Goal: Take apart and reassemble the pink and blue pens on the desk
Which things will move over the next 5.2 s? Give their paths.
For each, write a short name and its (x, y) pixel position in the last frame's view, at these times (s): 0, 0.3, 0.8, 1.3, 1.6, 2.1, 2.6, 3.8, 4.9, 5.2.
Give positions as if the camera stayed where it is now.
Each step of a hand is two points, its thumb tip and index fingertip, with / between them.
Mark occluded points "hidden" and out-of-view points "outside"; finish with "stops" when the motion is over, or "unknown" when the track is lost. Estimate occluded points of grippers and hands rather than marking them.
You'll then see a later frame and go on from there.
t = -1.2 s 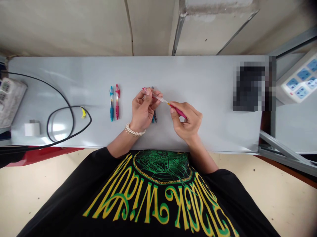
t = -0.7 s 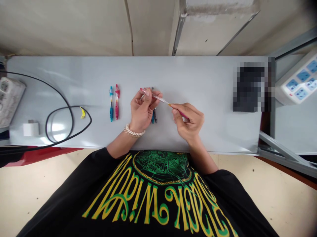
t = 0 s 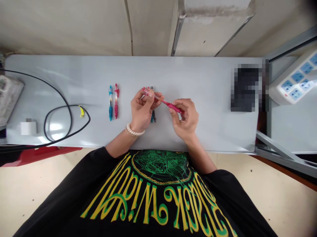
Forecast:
pink pen: (163, 101) (162, 100) (162, 101) (156, 100) (148, 101) (124, 106) hidden (97, 102) stops
black pen: (155, 113) (155, 113) (155, 113) (155, 113) (155, 113) (155, 113) (153, 106) (163, 101) (160, 102) (163, 101)
left hand: (155, 92)/(154, 94) (154, 91)/(153, 94) (155, 92)/(153, 93) (151, 91)/(152, 90) (138, 82)/(146, 88) (100, 76)/(122, 86) (106, 91)/(93, 86) (159, 95)/(156, 97) (158, 95)/(155, 98) (142, 85)/(145, 89)
right hand: (171, 108)/(176, 100) (174, 106)/(176, 102) (173, 108)/(170, 106) (169, 110)/(162, 118) (168, 113)/(158, 115) (162, 121)/(162, 117) (156, 119)/(155, 119) (176, 106)/(170, 105) (166, 108)/(162, 99) (174, 107)/(167, 104)

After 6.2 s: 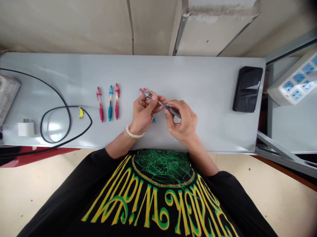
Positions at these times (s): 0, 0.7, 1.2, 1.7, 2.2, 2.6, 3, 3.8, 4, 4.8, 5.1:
black pen: (162, 104) (162, 102) (159, 100) (155, 102) (118, 107) (97, 114) (100, 109) (103, 109) stops
pink pen with blue grip: (153, 118) (153, 118) (153, 118) (153, 118) (153, 118) (153, 118) (148, 106) (151, 111) (156, 106) (156, 104) (156, 104)
left hand: (158, 94)/(156, 97) (157, 94)/(155, 96) (154, 92)/(151, 94) (155, 95)/(154, 97) (93, 81)/(111, 94) (78, 90)/(93, 97) (102, 96)/(85, 89) (151, 105)/(149, 98) (156, 98)/(153, 98) (154, 96)/(151, 98) (155, 96)/(152, 98)
right hand: (169, 111)/(166, 103) (173, 108)/(175, 104) (172, 108)/(170, 104) (168, 110)/(163, 116) (164, 116)/(163, 114) (160, 118)/(159, 115) (153, 118)/(150, 117) (167, 114)/(161, 113) (172, 110)/(165, 109) (168, 109)/(164, 107) (166, 110)/(161, 105)

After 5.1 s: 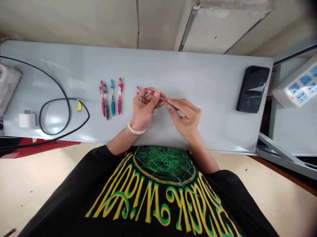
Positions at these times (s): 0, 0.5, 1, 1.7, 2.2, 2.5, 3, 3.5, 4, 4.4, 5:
pink pen with blue grip: (162, 99) (170, 102) (164, 101) (160, 97) (156, 99) (124, 105) (98, 104) (97, 105) (103, 104) stops
pink pen: (149, 102) (149, 102) (149, 102) (149, 102) (149, 102) (149, 102) (143, 101) (148, 105) (161, 107) (162, 100) (163, 102)
left hand: (160, 91)/(157, 94) (143, 87)/(148, 87) (160, 91)/(156, 94) (155, 88)/(152, 93) (151, 85)/(151, 92) (103, 77)/(125, 89) (93, 84)/(93, 87) (103, 95)/(99, 90) (158, 102)/(157, 99) (156, 91)/(156, 95) (159, 93)/(157, 97)
right hand: (170, 106)/(166, 101) (176, 107)/(170, 105) (169, 108)/(170, 97) (176, 106)/(176, 101) (165, 113)/(163, 110) (153, 120)/(153, 116) (146, 117)/(144, 115) (157, 115)/(154, 111) (175, 110)/(167, 111) (171, 111)/(170, 105) (167, 110)/(167, 102)

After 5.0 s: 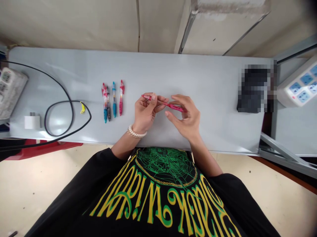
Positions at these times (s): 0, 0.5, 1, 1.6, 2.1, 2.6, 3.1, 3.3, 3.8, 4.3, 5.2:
pink pen: (163, 103) (170, 106) (163, 105) (162, 104) (163, 105) (162, 104) (163, 105) (164, 106) (164, 107) (147, 108) (123, 99)
left hand: (159, 94)/(157, 99) (145, 88)/(150, 93) (157, 91)/(156, 99) (154, 90)/(155, 96) (155, 90)/(155, 97) (155, 91)/(155, 96) (157, 94)/(157, 98) (158, 94)/(158, 98) (158, 96)/(158, 100) (132, 83)/(149, 100) (106, 85)/(102, 83)
right hand: (167, 111)/(167, 102) (175, 111)/(172, 108) (169, 113)/(170, 103) (171, 112)/(176, 103) (173, 116)/(172, 111) (176, 114)/(174, 109) (177, 113)/(174, 114) (176, 113)/(172, 115) (171, 116)/(169, 112) (175, 117)/(173, 113) (172, 120)/(170, 119)

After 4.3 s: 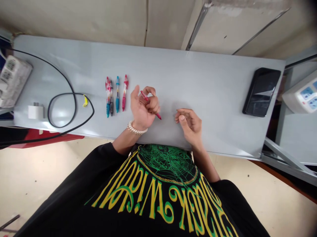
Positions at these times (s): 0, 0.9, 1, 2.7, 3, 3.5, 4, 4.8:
black pen: (111, 99) hidden hidden hidden hidden hidden hidden (176, 136)
pink pen with blue grip: (107, 99) hidden hidden hidden hidden hidden (143, 92) (173, 131)
pink pen: (151, 105) (126, 94) (126, 94) (126, 94) (126, 94) (127, 93) (146, 91) hidden
blue pen: (117, 94) (117, 94) (117, 94) (117, 94) (117, 94) (113, 90) (141, 90) (176, 136)
pink pen: (125, 93) (125, 93) (125, 93) (125, 93) (125, 93) (118, 92) (146, 94) hidden
left hand: (136, 78)/(152, 97) (110, 78)/(106, 77) (103, 78)/(101, 78) (125, 84)/(127, 81) (124, 86)/(127, 85) (129, 93)/(106, 85) (144, 95)/(143, 91) (191, 133)/(185, 126)
right hand: (178, 116)/(176, 111) (174, 119)/(173, 118) (174, 119)/(173, 118) (174, 118)/(172, 118) (174, 119)/(172, 118) (173, 119)/(170, 119) (171, 120)/(169, 119) (161, 120)/(164, 108)

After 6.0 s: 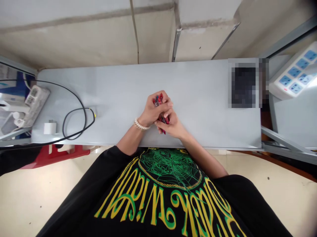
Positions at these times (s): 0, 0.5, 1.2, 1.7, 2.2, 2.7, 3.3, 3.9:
black pen: (159, 111) (158, 104) (154, 109) (153, 102) (155, 102) (156, 105) (157, 110) (157, 110)
pink pen with blue grip: (161, 109) (165, 100) (164, 100) (167, 101) (168, 102) (165, 100) (162, 102) (162, 102)
blue pen: (159, 107) (167, 98) (166, 100) (171, 99) (170, 100) (170, 99) (165, 101) (165, 101)
left hand: (175, 101)/(162, 103) (160, 109)/(155, 100) (157, 109)/(157, 107) (166, 110)/(156, 102) (169, 106)/(159, 105) unknown
right hand: (154, 121)/(158, 107) (164, 110)/(167, 99) (160, 114)/(160, 105) (172, 110)/(168, 106) (172, 111)/(166, 106) (171, 111)/(165, 105) (167, 114)/(161, 110) (166, 116)/(161, 111)

